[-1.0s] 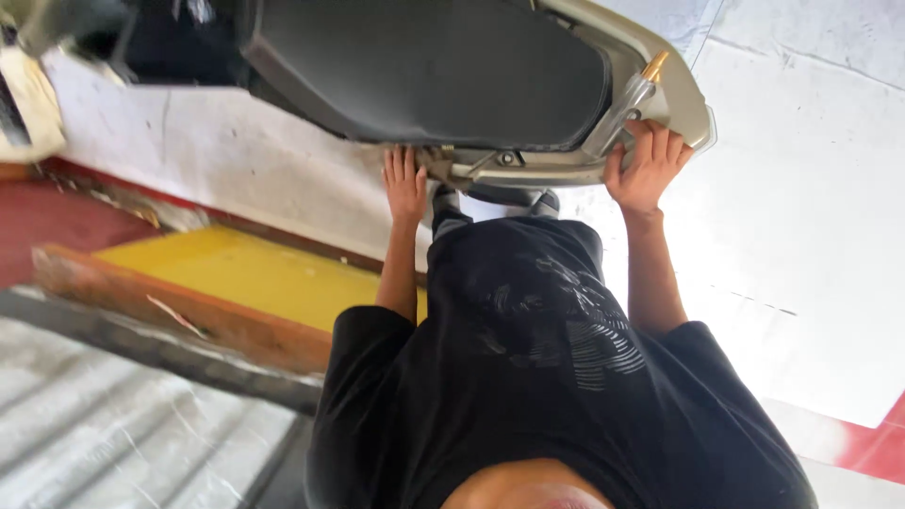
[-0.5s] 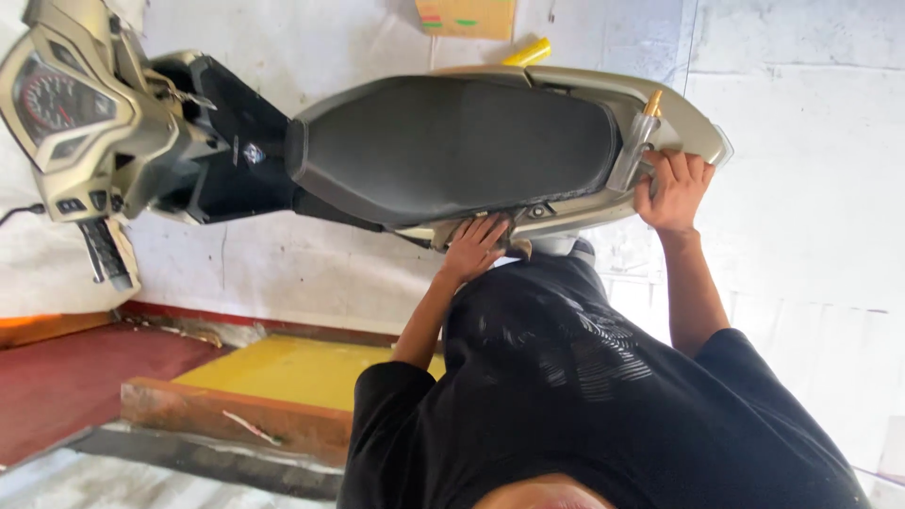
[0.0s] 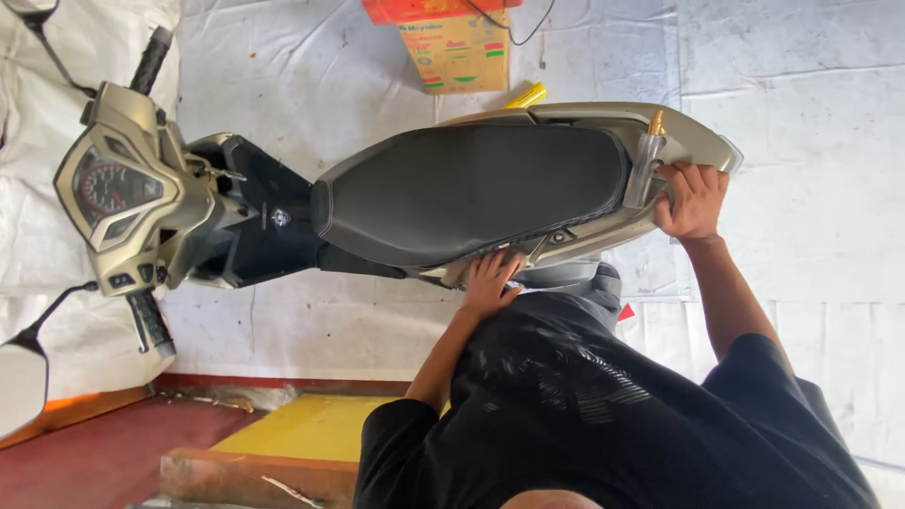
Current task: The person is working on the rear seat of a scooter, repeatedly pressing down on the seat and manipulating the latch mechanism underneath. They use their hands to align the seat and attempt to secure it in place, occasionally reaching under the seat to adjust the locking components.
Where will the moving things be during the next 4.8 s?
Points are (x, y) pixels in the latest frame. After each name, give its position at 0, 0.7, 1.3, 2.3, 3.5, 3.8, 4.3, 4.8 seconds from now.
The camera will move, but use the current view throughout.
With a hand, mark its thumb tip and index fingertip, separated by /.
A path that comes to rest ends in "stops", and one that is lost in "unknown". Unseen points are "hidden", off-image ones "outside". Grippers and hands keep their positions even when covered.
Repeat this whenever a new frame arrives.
beige cleaning rag: (484, 269) (501, 267) (514, 254) (538, 258) (531, 244) stops
left hand: (523, 285)/(515, 251) (526, 281)/(524, 250) (532, 277)/(528, 240) (565, 265)/(549, 229) (568, 242)/(551, 218) (561, 238)/(542, 218) (565, 236)/(541, 218) (555, 243)/(527, 223)
right hand: (660, 191)/(662, 164) (653, 194)/(656, 167) (674, 185)/(683, 156) (679, 191)/(697, 157) (653, 218)/(668, 160) (649, 215)/(665, 156) (648, 214)/(666, 153) (645, 213)/(658, 156)

